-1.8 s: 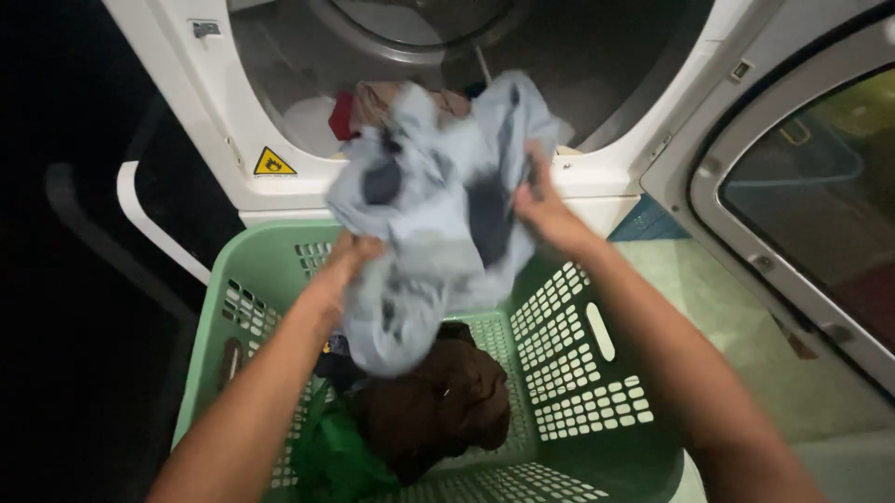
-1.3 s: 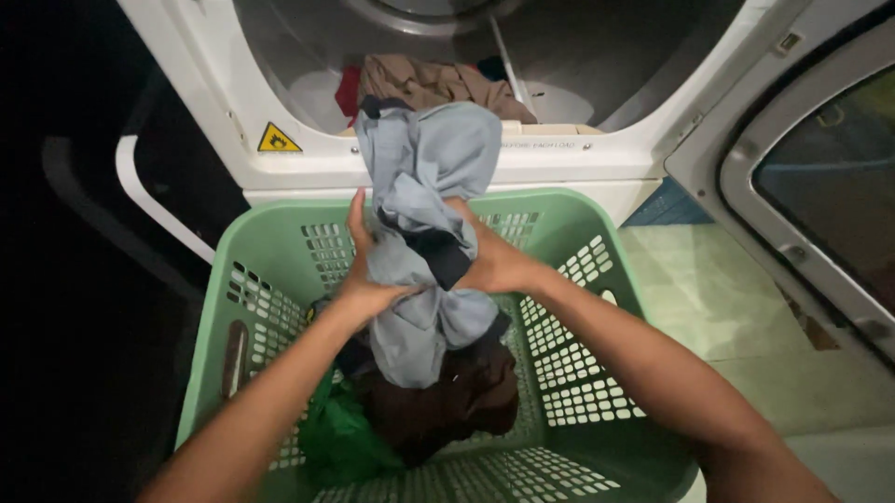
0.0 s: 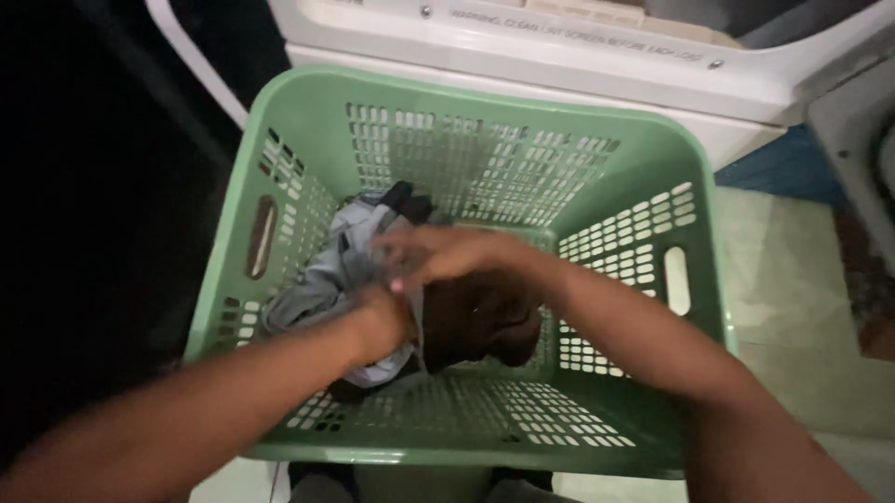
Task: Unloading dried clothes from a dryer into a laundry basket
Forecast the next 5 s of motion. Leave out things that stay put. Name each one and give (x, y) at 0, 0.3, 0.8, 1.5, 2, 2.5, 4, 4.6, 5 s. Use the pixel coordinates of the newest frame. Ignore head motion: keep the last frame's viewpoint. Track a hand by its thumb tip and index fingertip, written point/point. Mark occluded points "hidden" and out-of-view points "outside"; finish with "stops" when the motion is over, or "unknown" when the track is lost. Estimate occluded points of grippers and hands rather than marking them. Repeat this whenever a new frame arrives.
light blue-gray garment with dark trim: (350, 286) (344, 290) (369, 285) (381, 283) stops
dark brown garment: (478, 319) (478, 319) (477, 317) (514, 266) (511, 261) (512, 273) stops
tan garment: outside outside outside outside outside outside outside (604, 3) (541, 138)
left hand: (393, 318)/(399, 313) (401, 330)/(386, 318) (370, 315)/(409, 321) (472, 333)/(507, 264) (494, 306)/(470, 256) (478, 288)/(478, 263) (516, 45)/outside (491, 35)/(499, 8) (468, 80)/(476, 80)
right hand: (397, 285)/(372, 235) (411, 306)/(383, 282) (473, 342)/(430, 265) (545, 262)/(520, 206) (488, 340)/(478, 260) (486, 308)/(474, 261) outside (606, 62)/outside (508, 175)/(613, 18)

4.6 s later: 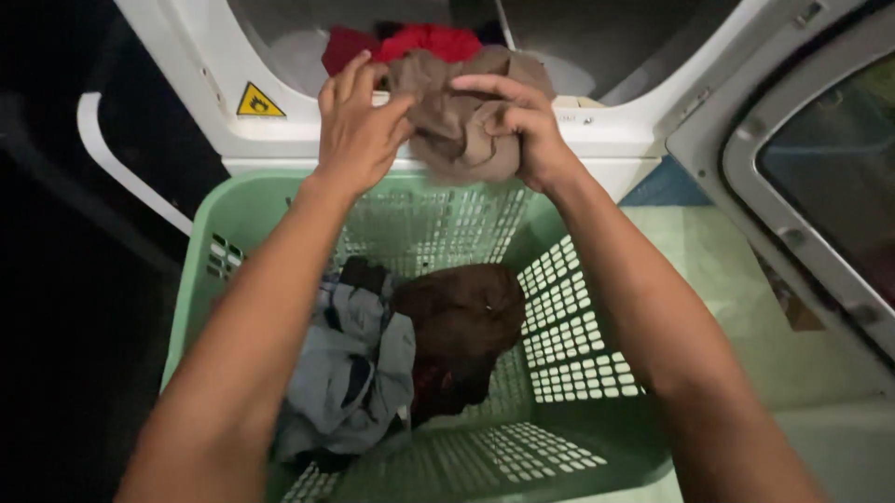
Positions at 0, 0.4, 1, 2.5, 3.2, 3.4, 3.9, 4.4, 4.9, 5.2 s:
tan garment: (464, 115) (447, 195) (419, 225) (472, 300) (473, 309) (481, 321) (473, 305) stops
left hand: (408, 124)/(410, 103) (395, 162)/(404, 160) (364, 229)/(354, 213) (468, 326)/(455, 288) (452, 315)/(442, 295) (443, 294)/(426, 258) (417, 125)/(412, 86) (396, 87)/(380, 89) (387, 79)/(391, 88) (382, 85)/(391, 91)
right hand: (501, 135)/(458, 86) (444, 236)/(498, 103) (457, 246)/(452, 223) (478, 300)/(474, 269) (479, 284)/(461, 261) (497, 284)/(481, 266) (463, 82)/(459, 58) (451, 98)/(469, 100) (453, 96)/(462, 89) (449, 108)/(457, 119)

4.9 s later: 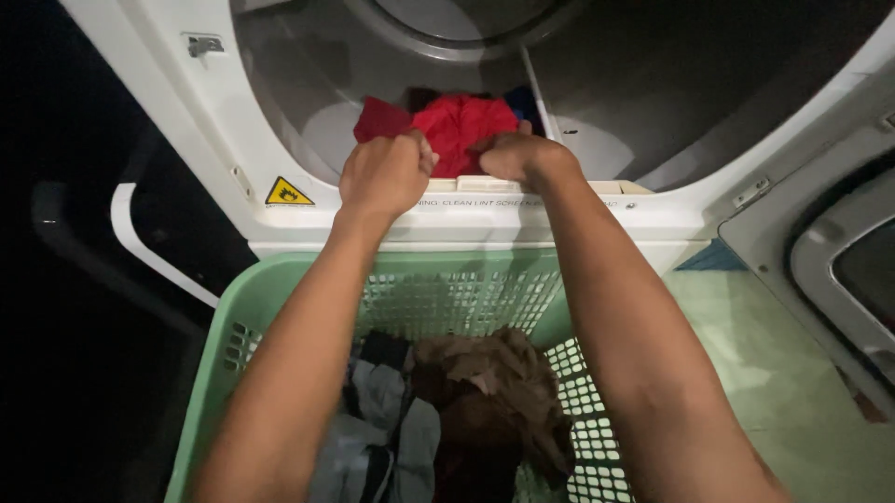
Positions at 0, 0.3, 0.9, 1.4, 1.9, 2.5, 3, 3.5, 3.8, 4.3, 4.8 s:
bright red garment: (461, 130) (459, 133) (456, 133) (469, 131) (476, 137) (495, 162) (501, 170) (550, 244) (492, 288) (410, 308) (430, 380)
left hand: (422, 162)/(426, 168) (417, 168)/(425, 171) (418, 169)/(423, 172) (420, 164)/(418, 172) (418, 161)/(419, 161) (425, 164)/(426, 165) (469, 188)/(432, 119) (479, 250)/(452, 149) (468, 257)/(448, 205) (458, 287)/(433, 234) (491, 342)/(462, 295)
right hand: (490, 174)/(497, 163) (484, 184)/(491, 192) (480, 156)/(497, 152) (498, 142)/(509, 149) (528, 132)/(503, 121) (504, 136)/(494, 139) (535, 156)/(528, 160) (574, 227)/(568, 236) (537, 271)/(533, 259) (497, 375)/(496, 319) (424, 439)/(434, 320)

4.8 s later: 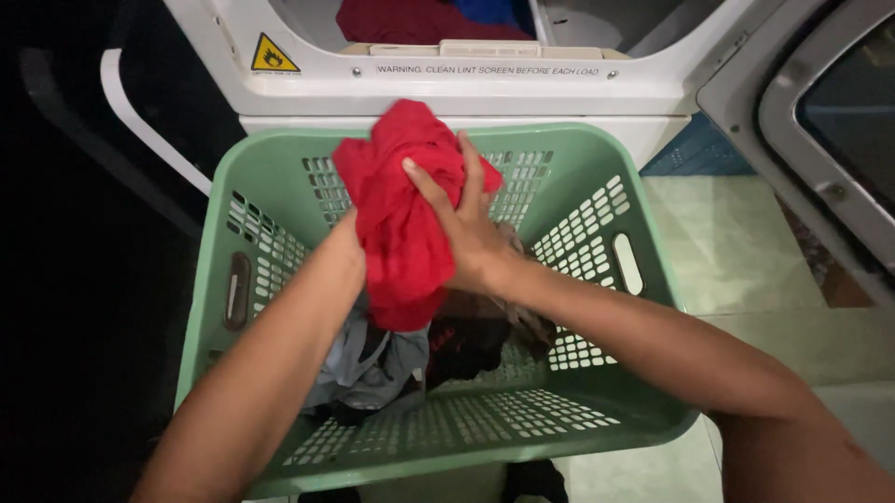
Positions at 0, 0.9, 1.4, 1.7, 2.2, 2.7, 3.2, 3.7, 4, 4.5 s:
bright red garment: (406, 210) (415, 212) (404, 208) (397, 202) (432, 239) (443, 268) (436, 277) (435, 266) (420, 269) (429, 260)
left hand: (466, 197)/(442, 163) (367, 177)/(431, 190) (410, 190)/(397, 177) (400, 178)/(387, 171) (459, 256)/(431, 206) (450, 294)/(446, 237) (438, 249)/(424, 257) (415, 256)/(410, 264) (442, 272)/(422, 239) (420, 153)/(399, 130)
right hand: (404, 275)/(407, 154) (438, 262)/(413, 186) (465, 218)/(444, 216) (463, 181)/(470, 187) (418, 212)/(441, 191) (463, 319)/(430, 260) (453, 322)/(441, 274) (444, 300)/(436, 242) (441, 292)/(426, 232) (458, 147)/(449, 146)

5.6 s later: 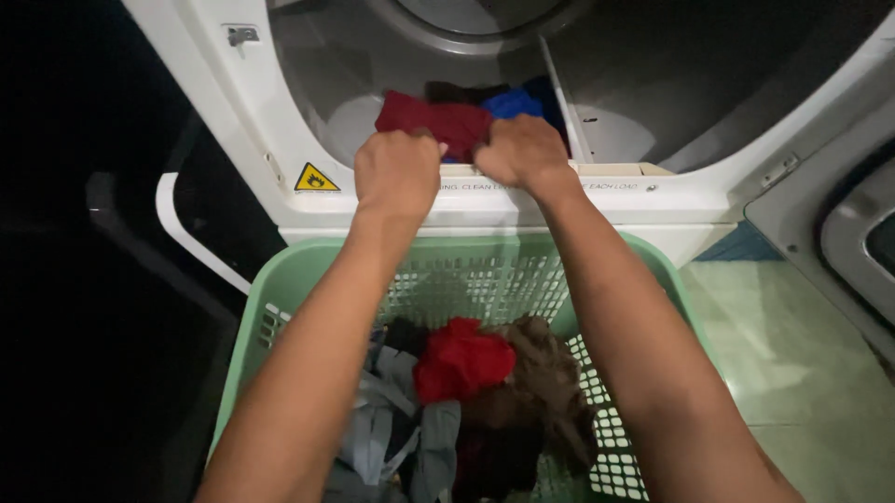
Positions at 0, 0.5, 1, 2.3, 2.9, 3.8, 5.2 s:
maroon garment: (436, 123) (436, 123) (454, 120) (451, 121) (460, 118) (447, 214) (476, 323)
left hand: (433, 155)/(414, 161) (440, 145)/(426, 147) (442, 152)/(437, 118) (428, 165)/(415, 166) (453, 145)/(443, 146) (457, 292)/(440, 266) (398, 288)/(458, 299)
right hand: (484, 154)/(504, 155) (483, 146)/(487, 148) (483, 145)/(476, 148) (486, 141)/(478, 143) (488, 144)/(490, 135) (470, 176)/(472, 147) (509, 384)/(467, 342)

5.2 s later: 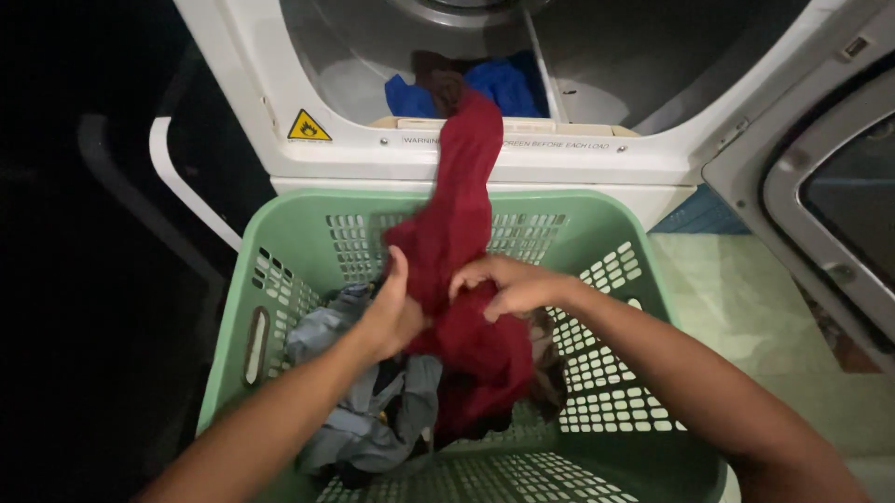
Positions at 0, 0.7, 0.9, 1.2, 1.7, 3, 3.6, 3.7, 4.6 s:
tan garment: (545, 361) (545, 361) (545, 361) (545, 361) (545, 361) (512, 318) (513, 312) (512, 313) (507, 318)
maroon garment: (459, 265) (465, 329) (468, 334) (478, 253) (471, 307) (537, 398) stops
left hand: (387, 225)/(442, 247) (464, 332)/(446, 286) (466, 335)/(452, 301) (424, 256)/(463, 290) (464, 287)/(454, 273) (535, 448)/(543, 419) (531, 440)/(545, 425) (530, 382)/(538, 378) (461, 385)/(467, 322)
right hand: (487, 326)/(450, 291) (450, 289)/(449, 220) (466, 306)/(460, 260) (493, 249)/(514, 207) (475, 338)/(477, 261) (545, 356)/(543, 327) (541, 337)/(534, 317) (543, 340)/(546, 320) (535, 349)/(537, 331)

